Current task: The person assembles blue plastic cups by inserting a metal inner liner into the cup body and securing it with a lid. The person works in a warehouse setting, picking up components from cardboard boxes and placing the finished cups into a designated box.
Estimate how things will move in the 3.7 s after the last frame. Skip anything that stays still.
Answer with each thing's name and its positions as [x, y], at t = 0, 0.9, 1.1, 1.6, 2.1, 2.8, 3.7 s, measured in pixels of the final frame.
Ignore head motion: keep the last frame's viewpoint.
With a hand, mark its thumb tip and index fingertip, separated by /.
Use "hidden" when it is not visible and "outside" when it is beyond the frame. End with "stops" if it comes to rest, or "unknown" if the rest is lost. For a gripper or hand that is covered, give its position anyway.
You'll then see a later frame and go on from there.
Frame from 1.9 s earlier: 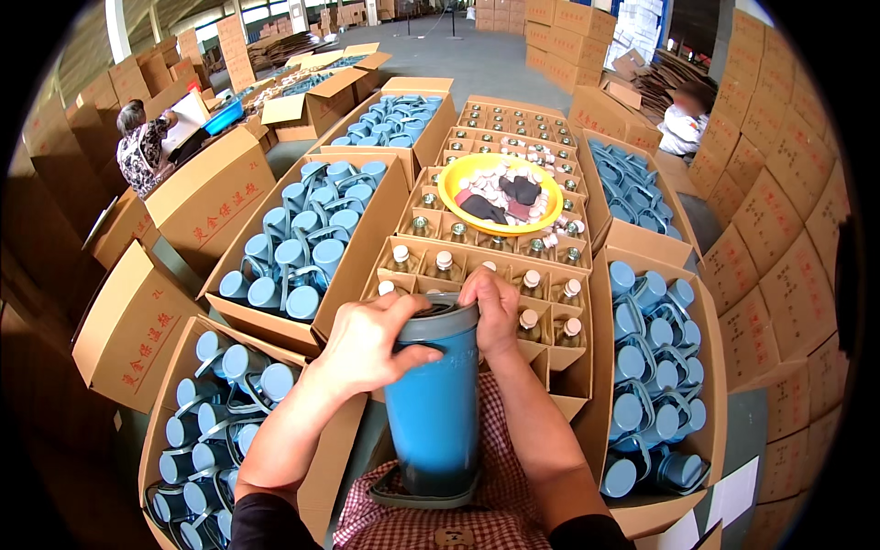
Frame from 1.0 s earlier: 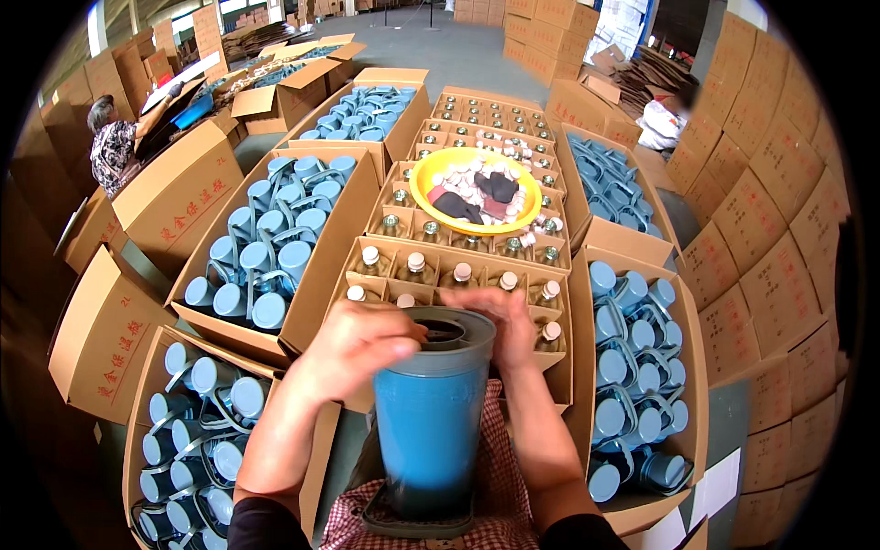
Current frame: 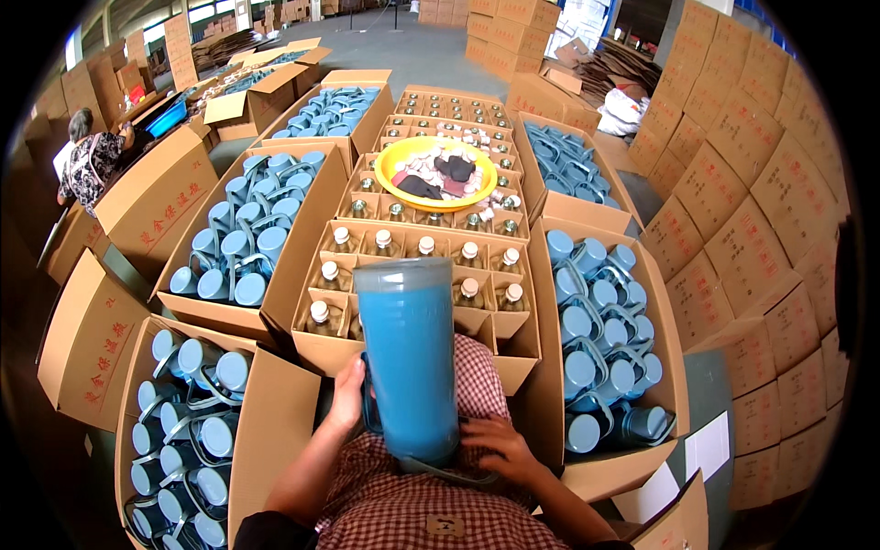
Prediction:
blue plastic thermos body: [410, 364] [716, 378] [728, 391] [706, 395] [675, 373] [646, 360] [646, 360]
blue plastic thermos body: [641, 425] [641, 425] [641, 425] hidden hidden [645, 410] [587, 338]
grey round screw lid: [403, 272] [666, 313] [689, 354] [646, 394] [606, 405] hidden hidden
left hand: [366, 360]/[382, 362] [596, 390]/[596, 385] [612, 421]/[617, 411] [582, 439]/[587, 429] [558, 446]/[576, 427] [558, 445]/[567, 430] [543, 331]/[556, 345]
right hand: [483, 460]/[473, 435] [724, 465]/[747, 450] [744, 490]/[769, 475] [744, 486]/[757, 475] [724, 400]/[730, 394] [656, 411]/[664, 417] [591, 454]/[595, 445]

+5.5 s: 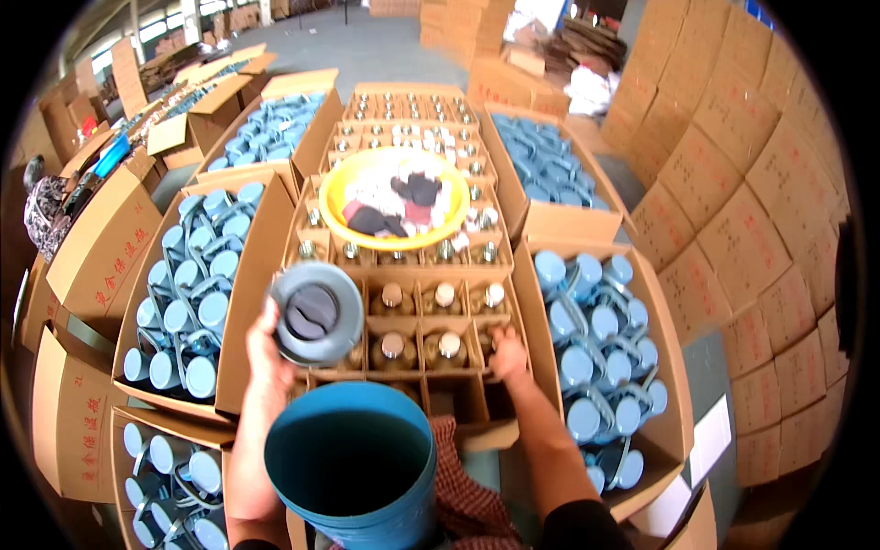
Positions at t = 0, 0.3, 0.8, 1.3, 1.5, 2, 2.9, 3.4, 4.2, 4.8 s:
blue plastic thermos body: [357, 474] [357, 474] [357, 474] [405, 505] [406, 503] [404, 508] [402, 511] [386, 505] [392, 495] [385, 496]
grey round screw lid: [315, 313] [356, 310] [202, 276] [221, 414] [258, 321] [396, 420] [398, 437] [374, 428] [394, 416] [392, 416]
shiny silver inner liner: [498, 344] [504, 331] [324, 302] [392, 494] [393, 493] [427, 486] hidden hidden hidden hidden
left hand: [270, 298]/[290, 291] [350, 325]/[387, 330] [285, 223]/[342, 202] [263, 397]/[315, 378] [203, 333]/[222, 302] [368, 495]/[374, 425] [387, 517]/[378, 447] [379, 493]/[353, 431] [368, 453]/[362, 431] [387, 455]/[366, 438]
right hand: [498, 353]/[494, 332] [517, 322]/[511, 285] [461, 394]/[425, 252] [451, 464]/[385, 424] [435, 458]/[394, 430] [500, 390]/[442, 344] [498, 437]/[451, 407] [415, 472]/[422, 415] [467, 340]/[404, 339] [477, 348]/[386, 333]

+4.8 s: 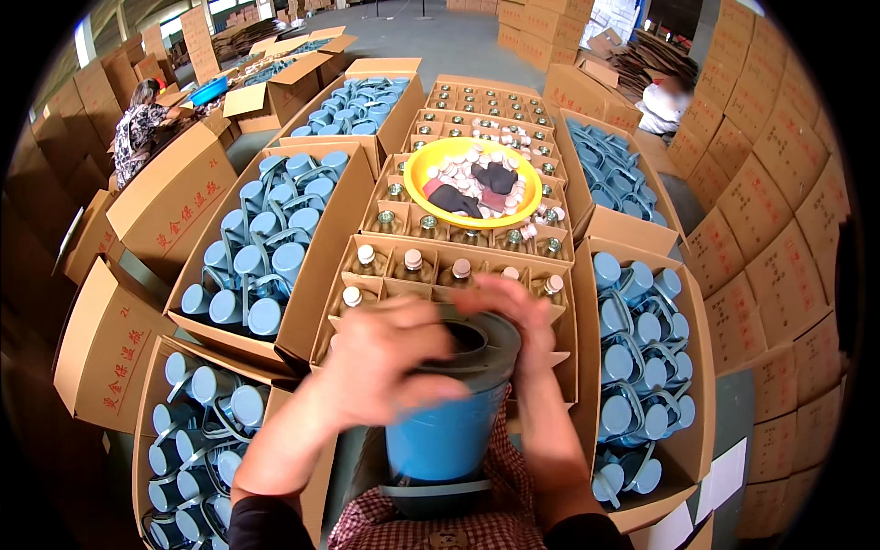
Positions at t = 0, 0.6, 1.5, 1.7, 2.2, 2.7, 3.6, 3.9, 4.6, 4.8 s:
blue plastic thermos body: [440, 426] [444, 431] [467, 463] [484, 466] [501, 455] [427, 414] [725, 483] [715, 471] [673, 465] [667, 454]
grey round screw lid: [465, 346] [482, 345] [495, 391] [535, 397] [547, 365] [408, 313] [737, 444] hidden hidden hidden
left hand: [456, 378]/[442, 359] [487, 389]/[479, 358] [449, 346]/[476, 358] [470, 380]/[488, 393] [464, 433]/[459, 402] [366, 409]/[375, 419] [496, 398]/[503, 395] [477, 402]/[485, 400] [469, 402]/[478, 401] [469, 401]/[477, 400]
right hand: [545, 298]/[466, 281] [540, 289]/[447, 290] [506, 401]/[491, 368] [531, 395]/[556, 379] [577, 323]/[576, 312] [504, 509]/[506, 490] [709, 510]/[704, 515] [738, 458]/[733, 457] [699, 454]/[695, 458] [686, 451]/[688, 450]

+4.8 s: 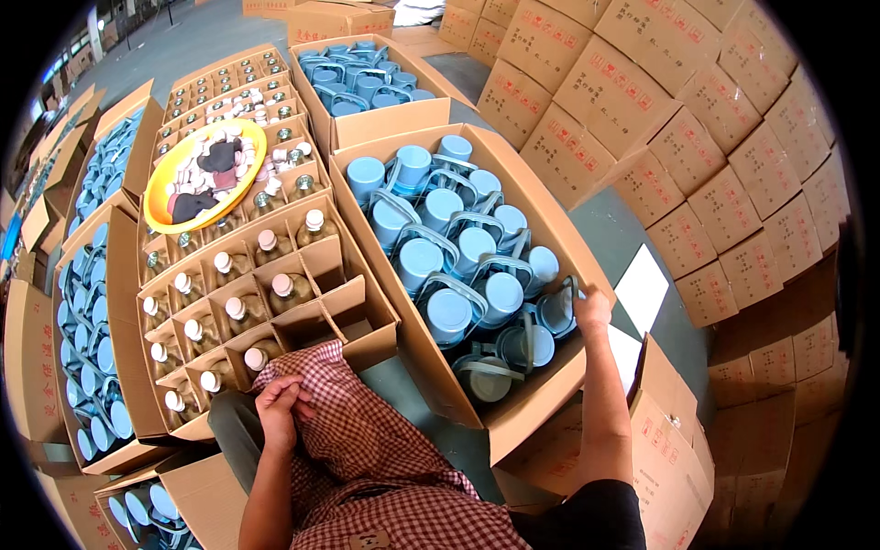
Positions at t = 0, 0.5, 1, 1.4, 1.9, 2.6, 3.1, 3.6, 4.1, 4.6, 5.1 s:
blue plastic thermos body: [448, 315] [461, 316] [321, 341] [204, 357] [277, 399] [206, 404] [256, 369] [256, 369] [256, 369] [256, 369] [271, 405]
grey round screw lid: hidden hidden hidden [93, 311] [174, 353] [119, 388] [119, 360] [152, 413] [82, 375] [83, 475] [70, 360]
shiny silver inner liner: [287, 291] [287, 291] [287, 291] hidden hidden hidden hidden hidden [116, 281] [163, 293] [213, 375]
left hand: [294, 383]/[301, 377] [306, 387]/[310, 376] [331, 352]/[341, 345] [180, 355]/[190, 341] [242, 372]/[261, 364] [95, 446]/[88, 380] [99, 374]/[105, 359] [158, 428]/[169, 405] [79, 363]/[82, 328] [66, 416]/[82, 403] [52, 384]/[50, 367]
right hand: [575, 299]/[578, 296] [452, 307]/[463, 289] unknown

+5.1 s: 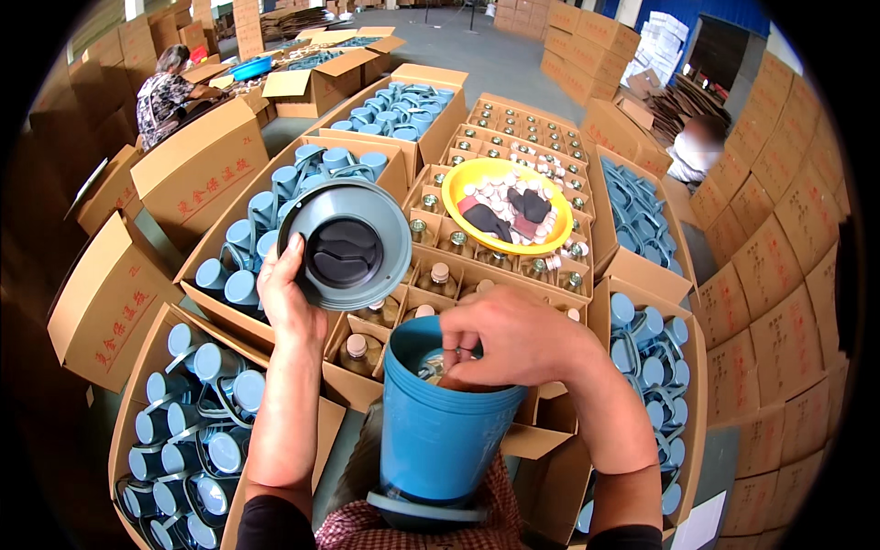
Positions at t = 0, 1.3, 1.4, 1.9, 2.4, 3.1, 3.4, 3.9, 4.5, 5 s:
blue plastic thermos body: [443, 419] [451, 467] [448, 481] [430, 436] [419, 434] [425, 439] [438, 432] [471, 432] [506, 440] [419, 394]
grey round screw lid: [344, 246] [475, 361] [475, 366] [450, 339] [428, 338] [462, 334] [478, 338] [498, 409] [539, 456] [352, 324]
left hand: [298, 238]/[303, 222] [448, 451]/[457, 377] [457, 464]/[462, 383] [444, 404]/[432, 347] [414, 369]/[410, 327] [473, 358]/[465, 343] [463, 364]/[459, 346] [450, 337]/[478, 339] [483, 401]/[494, 413] [349, 397]/[376, 407]
right hand: [466, 365]/[464, 348] [569, 391]/[537, 354] [560, 431]/[540, 362] [466, 362]/[500, 348] [471, 304]/[470, 323] [516, 291]/[453, 289] [549, 291]/[473, 301] [550, 416]/[505, 406] [540, 470]/[542, 436] [500, 526]/[501, 507]

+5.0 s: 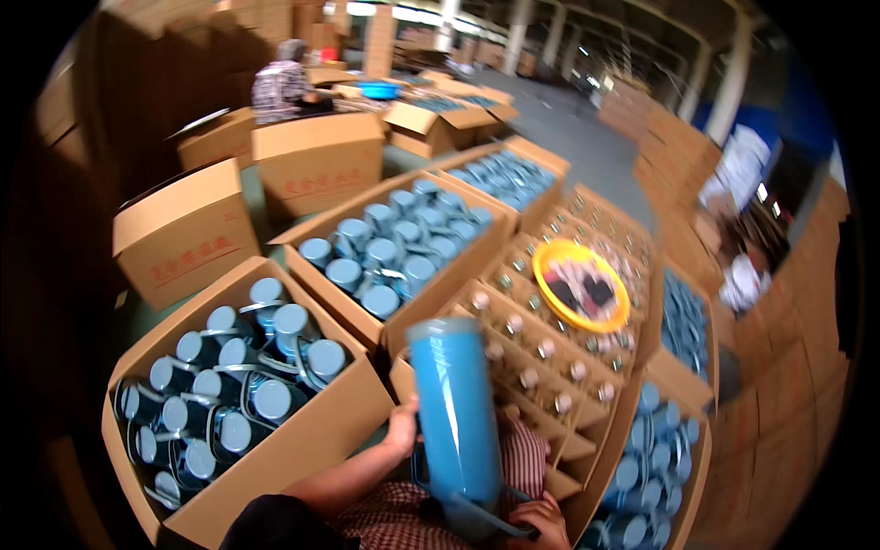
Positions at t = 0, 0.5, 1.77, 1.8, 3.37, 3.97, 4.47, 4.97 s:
blue plastic thermos body: [457, 419] [612, 460] [639, 543] [638, 533] hidden hidden hidden hidden
blue plastic thermos body: [631, 527] [631, 527] [631, 527] [631, 527] [690, 430] [475, 424] [484, 418] [517, 351]
grey round screw lid: [443, 330] [580, 365] [610, 502] [610, 500] hidden hidden hidden hidden
grey round screw lid: hidden hidden hidden hidden [661, 347] [507, 352] [498, 355] [514, 333]
left hand: [412, 392]/[431, 408] [517, 414]/[524, 421] outside outside [587, 467]/[595, 465] [466, 391]/[470, 400] [477, 318]/[495, 332] [429, 322]/[484, 309]
right hand: [505, 536]/[512, 518] outside outside outside [748, 534]/[746, 527] [511, 522]/[503, 521] [500, 363]/[497, 350] [575, 343]/[529, 289]

